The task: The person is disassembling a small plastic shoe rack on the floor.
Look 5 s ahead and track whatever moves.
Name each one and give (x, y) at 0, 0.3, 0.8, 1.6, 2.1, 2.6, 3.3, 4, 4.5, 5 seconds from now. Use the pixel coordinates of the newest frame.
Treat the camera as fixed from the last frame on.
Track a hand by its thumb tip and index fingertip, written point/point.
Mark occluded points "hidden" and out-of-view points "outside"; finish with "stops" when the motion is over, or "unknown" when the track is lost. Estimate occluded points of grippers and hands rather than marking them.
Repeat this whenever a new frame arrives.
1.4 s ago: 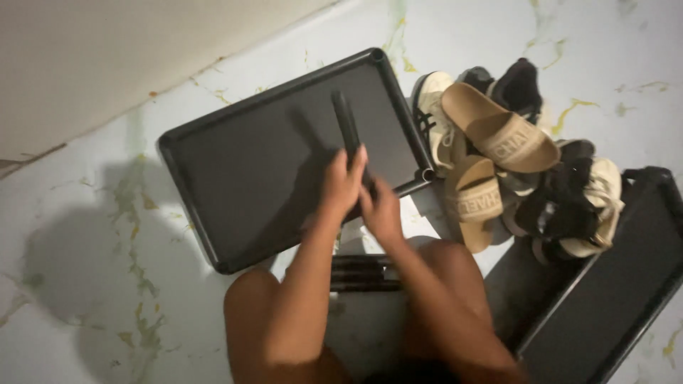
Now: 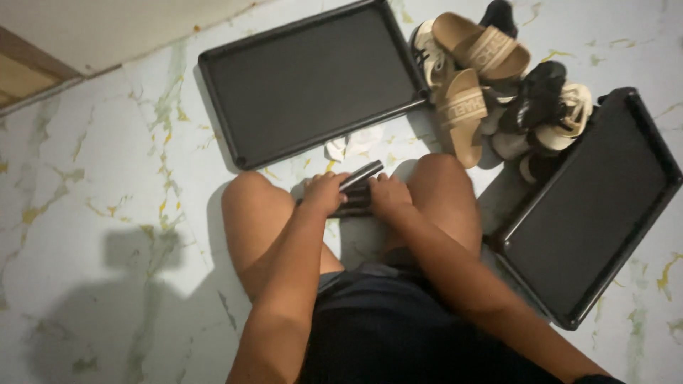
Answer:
black plastic rack tube: (357, 177) (352, 181) (341, 204) stops
crumpled white wipe: (354, 143) (354, 143) (354, 143) (351, 159) (362, 169) (355, 169) (349, 184) (352, 179) (347, 181) (347, 188)
left hand: (343, 202)/(348, 177) (336, 191)/(347, 176) (349, 193)/(344, 177) (327, 162)/(321, 146) (340, 182)/(341, 166) (350, 189)/(344, 185) (322, 151)/(325, 158) (341, 157)/(344, 163) (331, 156)/(334, 160) (336, 161)/(335, 165)
right hand: (373, 203)/(374, 184) (369, 205)/(372, 184) (364, 183)/(370, 170) (364, 170)/(370, 166) (369, 175)/(375, 169) (376, 167)/(378, 170) (370, 168)/(374, 175) (376, 162)/(372, 169) (357, 192)/(365, 187) (351, 191)/(361, 178)

